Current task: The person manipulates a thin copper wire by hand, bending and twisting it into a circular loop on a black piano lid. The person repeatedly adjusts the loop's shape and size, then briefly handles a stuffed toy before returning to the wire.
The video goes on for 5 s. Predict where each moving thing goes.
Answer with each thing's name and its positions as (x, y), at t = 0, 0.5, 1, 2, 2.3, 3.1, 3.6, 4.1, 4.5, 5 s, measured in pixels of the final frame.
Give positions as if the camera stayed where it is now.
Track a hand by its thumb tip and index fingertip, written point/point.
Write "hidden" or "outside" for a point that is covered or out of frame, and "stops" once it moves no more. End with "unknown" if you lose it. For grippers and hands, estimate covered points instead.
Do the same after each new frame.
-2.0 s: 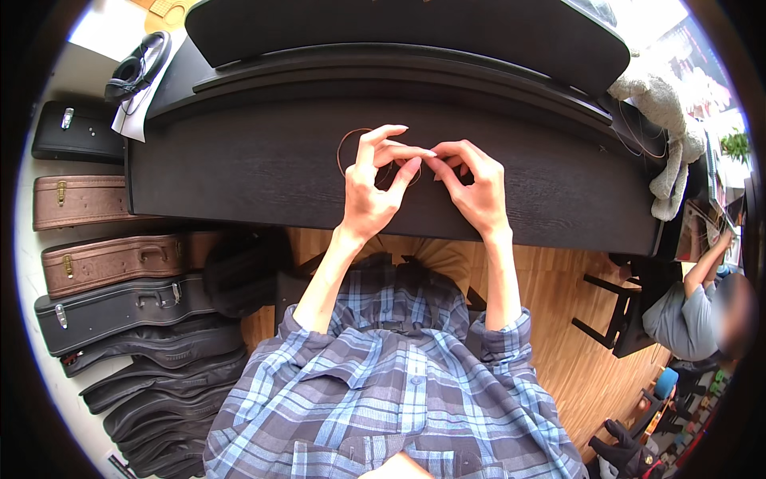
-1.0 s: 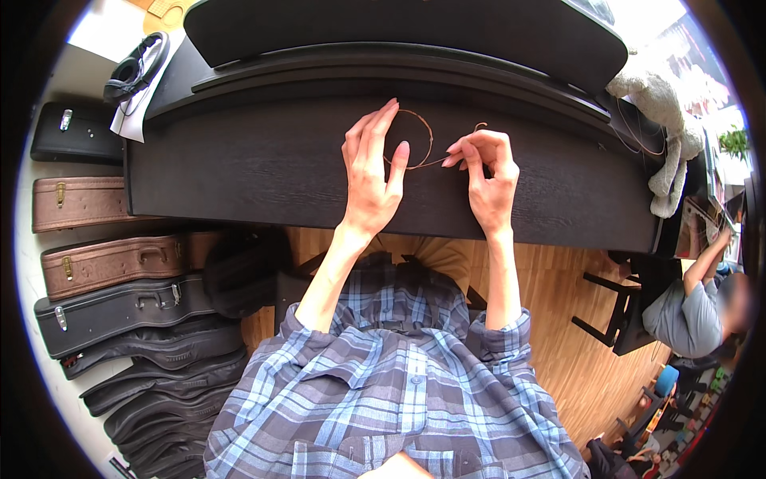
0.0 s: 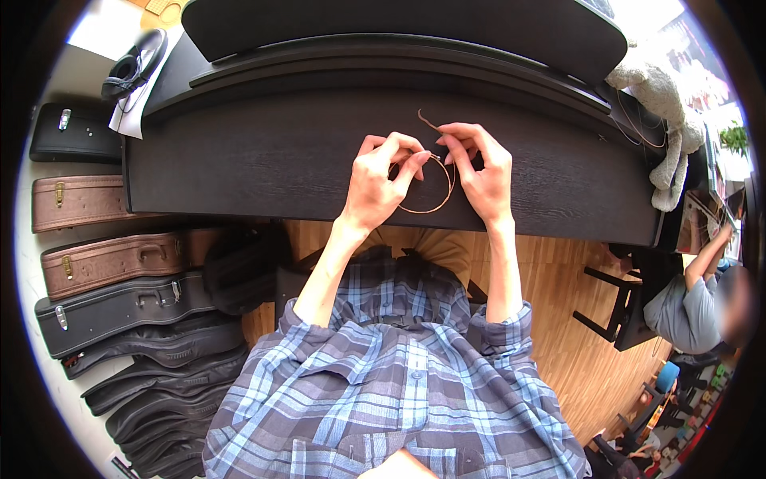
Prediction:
thin coiled copper wire: (423, 183) (411, 174) (413, 177) (418, 183) (419, 176) (417, 177) (418, 178) (417, 176) (419, 173) (417, 148)
left hand: (423, 154)/(418, 154) (407, 139)/(399, 140) (408, 143)/(405, 144) (419, 150)/(412, 149) (417, 148)/(410, 149) (417, 150)/(410, 150) (420, 151)/(410, 154) (416, 150)/(408, 151) (414, 145)/(407, 148) (388, 131)/(386, 136)
right hand: (447, 141)/(444, 131) (440, 151)/(431, 144) (441, 151)/(433, 148) (439, 149)/(433, 130) (427, 168)/(430, 151) (420, 176)/(422, 164) (422, 175)/(420, 162) (431, 175)/(433, 164) (457, 150)/(470, 150) (440, 151)/(453, 136)

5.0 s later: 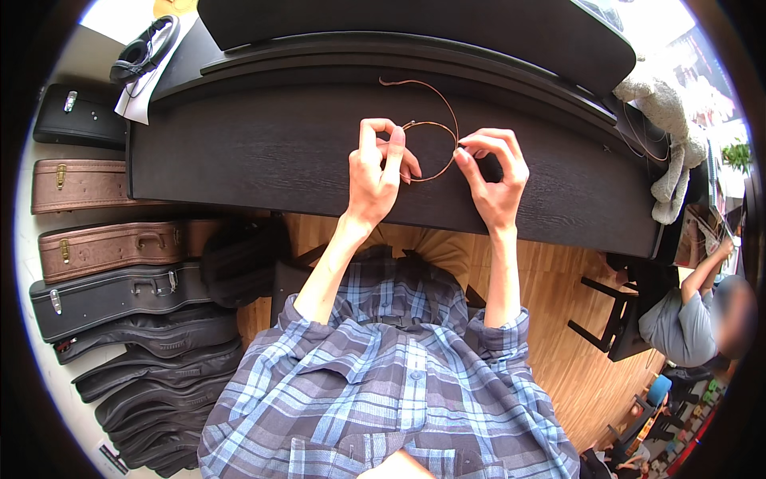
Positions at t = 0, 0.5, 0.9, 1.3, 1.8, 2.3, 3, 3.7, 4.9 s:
thin coiled copper wire: (429, 148) (421, 149) (419, 153) (412, 157) (410, 154) (410, 153) (415, 155) (413, 155) (418, 168)
left hand: (401, 130)/(398, 134) (404, 133)/(401, 137) (407, 136)/(405, 139) (406, 133)/(404, 138) (399, 129)/(398, 134) (399, 128)/(398, 133) (408, 130)/(405, 136) (409, 132)/(408, 138) (422, 142)/(425, 147)
right hand: (451, 153)/(465, 138) (445, 155)/(459, 131) (446, 153)/(450, 133) (444, 156)/(443, 145) (442, 155)/(439, 141) (441, 156)/(438, 137) (442, 155)/(439, 134) (443, 156)/(439, 139) (439, 166)/(444, 154)

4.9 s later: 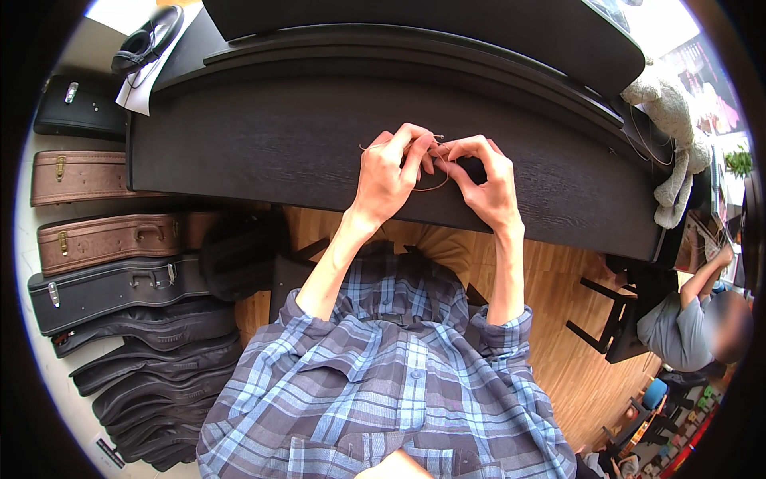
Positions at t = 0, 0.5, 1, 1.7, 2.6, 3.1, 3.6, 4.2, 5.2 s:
thin coiled copper wire: (424, 164) (432, 150) (421, 136) (432, 153) (439, 155) (445, 161) (452, 159) (457, 142) (456, 151)
left hand: (428, 138)/(431, 143) (407, 120)/(418, 128) (387, 117)/(396, 124) (422, 131)/(424, 137) (429, 137)/(422, 139) (432, 137)/(428, 143) (429, 131)/(430, 141) (416, 120)/(417, 132) (425, 129)/(423, 138)
right hand: (445, 163)/(450, 150) (470, 145)/(466, 140) (482, 135)/(485, 112) (458, 144)/(457, 126) (460, 144)/(457, 135) (465, 143)/(462, 129) (458, 152)/(472, 148) (518, 131)/(531, 129) (512, 131)/(525, 124)

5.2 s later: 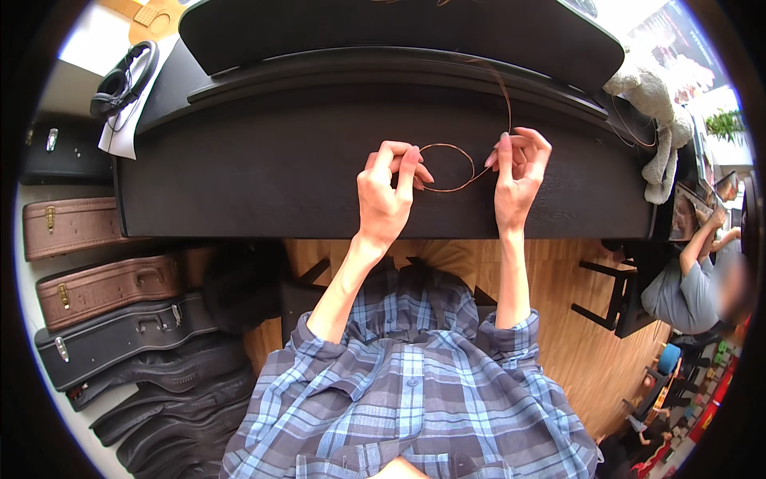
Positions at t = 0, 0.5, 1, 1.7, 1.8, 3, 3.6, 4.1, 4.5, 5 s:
thin coiled copper wire: (449, 165) (438, 163) (429, 153) (434, 153) (435, 154) (430, 162) (427, 154) (436, 173) stops
left hand: (417, 149)/(415, 157) (403, 145)/(404, 151) (399, 148)/(396, 152) (401, 146)/(402, 150) (401, 146)/(402, 150) (399, 149)/(397, 152) (397, 145)/(395, 150) (413, 155)/(410, 158) stops
right hand: (501, 139)/(512, 130) (478, 148)/(474, 129) (434, 169)/(444, 121) (444, 162)/(474, 119) (444, 162)/(475, 119) (446, 172)/(448, 155) (469, 149)/(474, 134) (448, 164)/(454, 149) (449, 165)/(460, 163) (459, 164)/(462, 163)

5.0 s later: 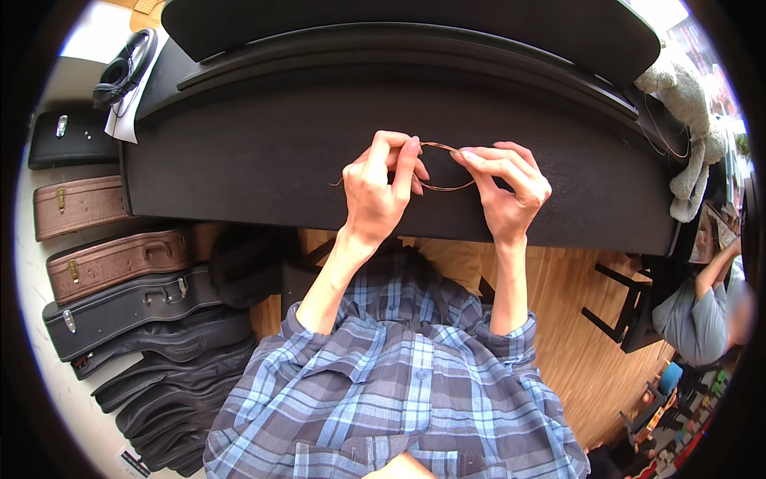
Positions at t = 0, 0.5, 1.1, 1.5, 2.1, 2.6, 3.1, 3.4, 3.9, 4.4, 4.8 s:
thin coiled copper wire: (442, 166) (443, 162) (436, 143) (458, 196) (443, 191) (420, 174) (424, 167) stops
left hand: (414, 143)/(410, 147) (410, 142)/(408, 148) (374, 133)/(391, 158) (429, 158)/(417, 149) (454, 183)/(449, 189) (410, 145)/(421, 161) (419, 150)/(425, 158) (418, 148)/(412, 146) stops
right hand: (462, 155)/(465, 155) (472, 157)/(477, 155) (531, 135)/(536, 146) (505, 133)/(513, 141) (490, 142)/(509, 137) (445, 165)/(450, 137) (448, 161)/(447, 127) (451, 158)/(445, 134) (447, 159)/(443, 134) (452, 153)/(444, 135) (454, 155)/(443, 141)

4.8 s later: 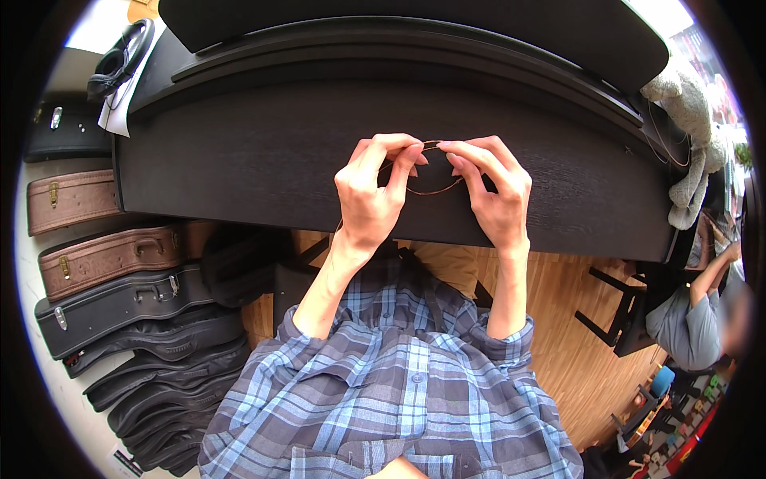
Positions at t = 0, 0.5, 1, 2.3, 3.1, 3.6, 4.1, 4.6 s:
thin coiled copper wire: (430, 168) (432, 174) (444, 161) (438, 147) (435, 146) (425, 163) stops
left hand: (415, 146)/(412, 141) (418, 148)/(418, 143) (409, 139)/(405, 139) (409, 143)/(404, 141) (410, 143)/(407, 135) (413, 147)/(417, 145) (402, 137)/(410, 142) (400, 136)/(406, 143)
right hand: (455, 157)/(446, 143) (451, 165)/(464, 160) (524, 141)/(532, 147) (478, 143)/(513, 122) (457, 157)/(467, 121) (444, 170)/(444, 132) (448, 171)/(440, 142) (447, 170)/(449, 134)

